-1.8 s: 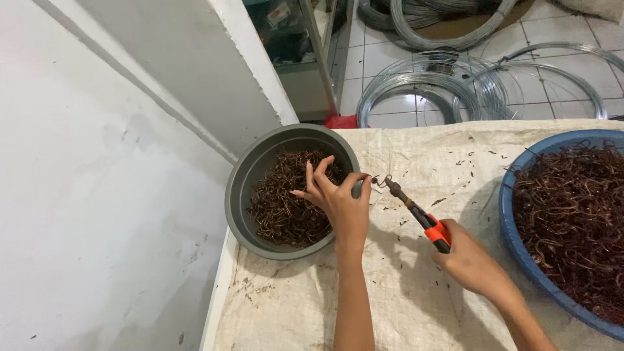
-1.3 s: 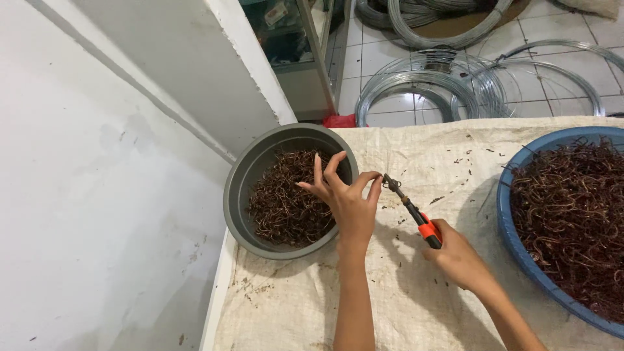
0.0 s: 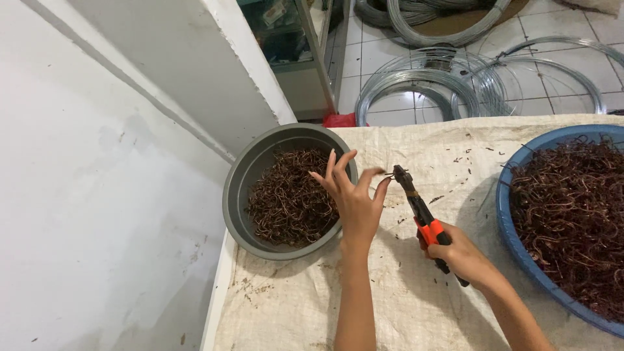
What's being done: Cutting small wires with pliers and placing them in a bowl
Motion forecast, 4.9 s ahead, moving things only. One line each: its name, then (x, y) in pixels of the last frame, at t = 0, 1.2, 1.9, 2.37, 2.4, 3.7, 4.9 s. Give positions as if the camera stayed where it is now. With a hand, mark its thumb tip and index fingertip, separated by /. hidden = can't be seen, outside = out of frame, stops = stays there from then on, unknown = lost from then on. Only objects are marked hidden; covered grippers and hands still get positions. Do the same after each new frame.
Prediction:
small bent rusty wire piece: (390, 174) (377, 199) (386, 182) (393, 177) (393, 177) (394, 175) (396, 172)
left hand: (389, 181)/(381, 173) (380, 202)/(375, 204) (386, 187)/(382, 185) (386, 178)/(386, 183) (386, 178)/(386, 183) (390, 177)/(385, 181) (394, 176)/(388, 180)
right hand: (427, 253)/(425, 246) (437, 240)/(443, 204) (427, 253)/(425, 234) (424, 255)/(420, 243) (424, 256)/(418, 242) (409, 234)/(422, 208) (422, 236)/(421, 230)

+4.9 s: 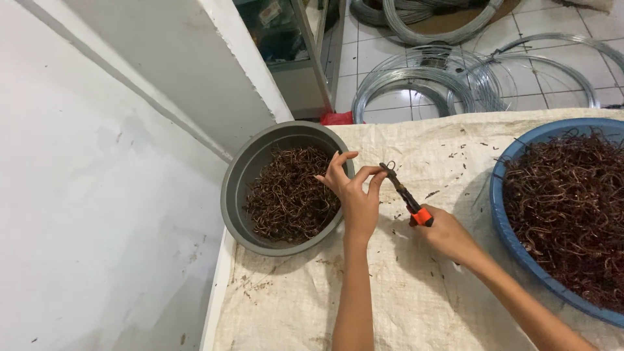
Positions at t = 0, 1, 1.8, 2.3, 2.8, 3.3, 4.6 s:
orange and black cutting pliers: (414, 206) (424, 209) (414, 210) (412, 212) (434, 208) (416, 215) (416, 215)
small bent rusty wire piece: (389, 167) (391, 180) (388, 178) hidden hidden hidden hidden
left hand: (387, 170)/(381, 174) (390, 183)/(383, 183) (388, 182)/(381, 183) (566, 169)/(565, 157) (450, 195)/(449, 186) (309, 197)/(301, 192) (298, 191)/(293, 188)
right hand: (416, 230)/(415, 224) (429, 235)/(434, 233) (404, 235)/(430, 203) (424, 223)/(430, 205) (401, 212)/(399, 200) (337, 191)/(331, 186) (306, 169)/(305, 165)

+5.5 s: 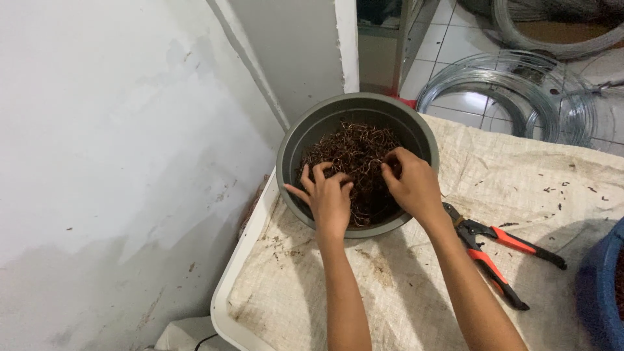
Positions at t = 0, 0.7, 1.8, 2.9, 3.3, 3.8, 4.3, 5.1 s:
left hand: (351, 178)/(347, 180) (360, 180)/(354, 182) (353, 171)/(350, 171) (353, 182)/(349, 182) (348, 179)/(339, 178) (353, 176)/(342, 172) (356, 169)/(353, 168) (469, 206)/(464, 205)
right hand: (384, 165)/(386, 160) (379, 179)/(379, 165) (379, 161)/(376, 161) (376, 176)/(380, 175) (373, 164)/(375, 157) (350, 139)/(348, 137) (386, 153)/(387, 148) (491, 218)/(485, 212)

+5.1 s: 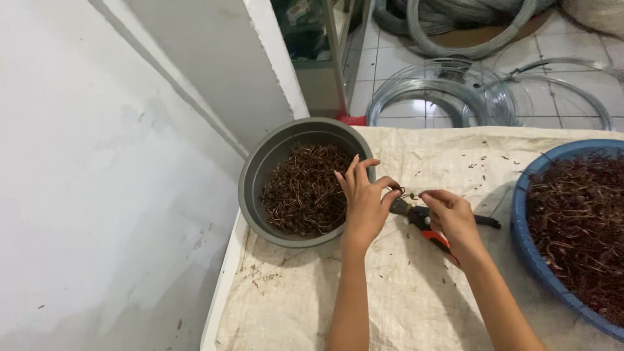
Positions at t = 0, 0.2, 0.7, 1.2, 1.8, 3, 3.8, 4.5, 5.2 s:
orange and black cutting pliers: (426, 220) (426, 220) (426, 220) (426, 220) (426, 220) (429, 218) (440, 214) stops
small bent rusty wire piece: (408, 194) (419, 199) (429, 202) (426, 196) (429, 207) (421, 196) (412, 179) stops
left hand: (400, 190)/(396, 190) (413, 200)/(410, 199) (429, 206)/(422, 204) (419, 196)/(418, 194) (429, 212)/(424, 207) (413, 195)/(406, 194) (409, 182)/(401, 182) stops
right hand: (424, 197)/(421, 195) (432, 205)/(435, 198) (432, 205)/(433, 206) (429, 204)/(431, 202) (433, 212)/(432, 206) (434, 251)/(448, 218) (445, 246)/(450, 219) (446, 246)/(444, 223) (444, 244)/(438, 223)

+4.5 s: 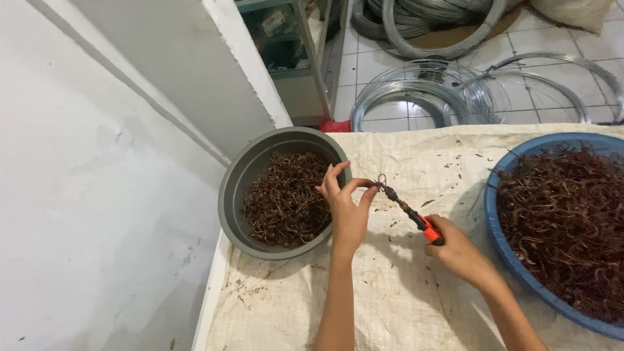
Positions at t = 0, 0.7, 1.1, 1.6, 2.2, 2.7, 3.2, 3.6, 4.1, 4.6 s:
orange and black cutting pliers: (417, 219) (415, 216) (415, 214) (413, 213) (413, 213) (414, 213) (413, 210) (409, 209) (417, 213) (415, 215)
right hand: (424, 247)/(422, 224) (421, 245)/(415, 224) (422, 247)/(415, 228) (418, 240)/(415, 227) (417, 241)/(415, 226) (424, 243)/(414, 226) (431, 238)/(420, 214) (421, 234)/(410, 209) (423, 240)/(422, 214) (418, 239)/(410, 223)

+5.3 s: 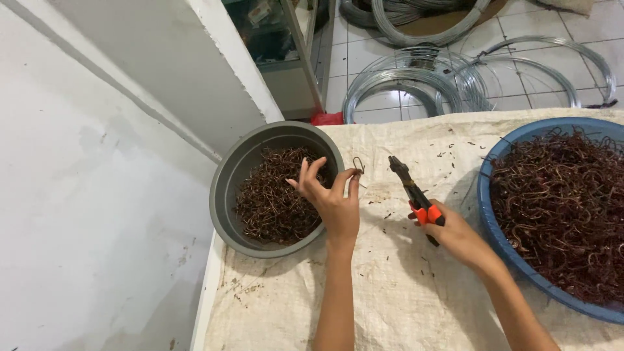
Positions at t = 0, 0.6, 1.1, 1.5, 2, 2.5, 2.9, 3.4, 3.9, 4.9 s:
orange and black cutting pliers: (419, 201) (412, 207) (410, 205) (410, 206) (402, 204) stops
small bent rusty wire piece: (359, 167) (366, 166) (374, 166) (372, 166) (360, 169) stops
left hand: (358, 173)/(352, 173) (368, 173)/(362, 174) (373, 174)/(367, 175) (374, 173)/(368, 175) (368, 174)/(360, 173) stops
right hand: (422, 230)/(416, 218) (419, 232)/(409, 216) (421, 232)/(410, 216) (418, 232)/(408, 215) (408, 230)/(404, 215) stops

